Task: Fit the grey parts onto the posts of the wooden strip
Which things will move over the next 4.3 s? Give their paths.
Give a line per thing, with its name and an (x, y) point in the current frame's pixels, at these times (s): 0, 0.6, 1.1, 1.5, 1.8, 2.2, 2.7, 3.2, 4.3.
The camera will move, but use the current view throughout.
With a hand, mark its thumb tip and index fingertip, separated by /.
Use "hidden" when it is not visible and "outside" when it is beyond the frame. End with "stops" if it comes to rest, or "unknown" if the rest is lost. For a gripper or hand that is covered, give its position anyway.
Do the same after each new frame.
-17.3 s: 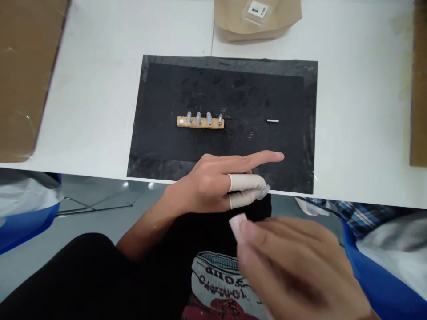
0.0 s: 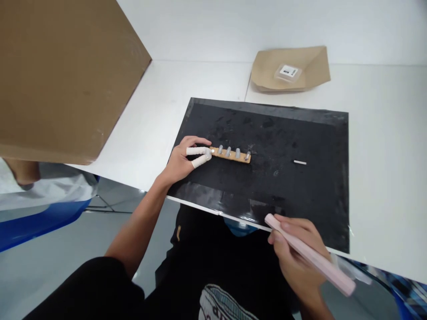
pink nail file: (309, 254) (283, 245) (281, 244) stops
left hand: (211, 155)/(212, 155) (213, 151)/(214, 151) (213, 156)/(214, 150) (214, 155)/(213, 152) (214, 152)/(213, 150) (213, 152)/(215, 149) (210, 160)/(214, 141) (214, 156)/(217, 145) (218, 158)/(221, 144)
right hand: (275, 227)/(275, 225) (260, 223)/(257, 221) (259, 224)/(256, 222) stops

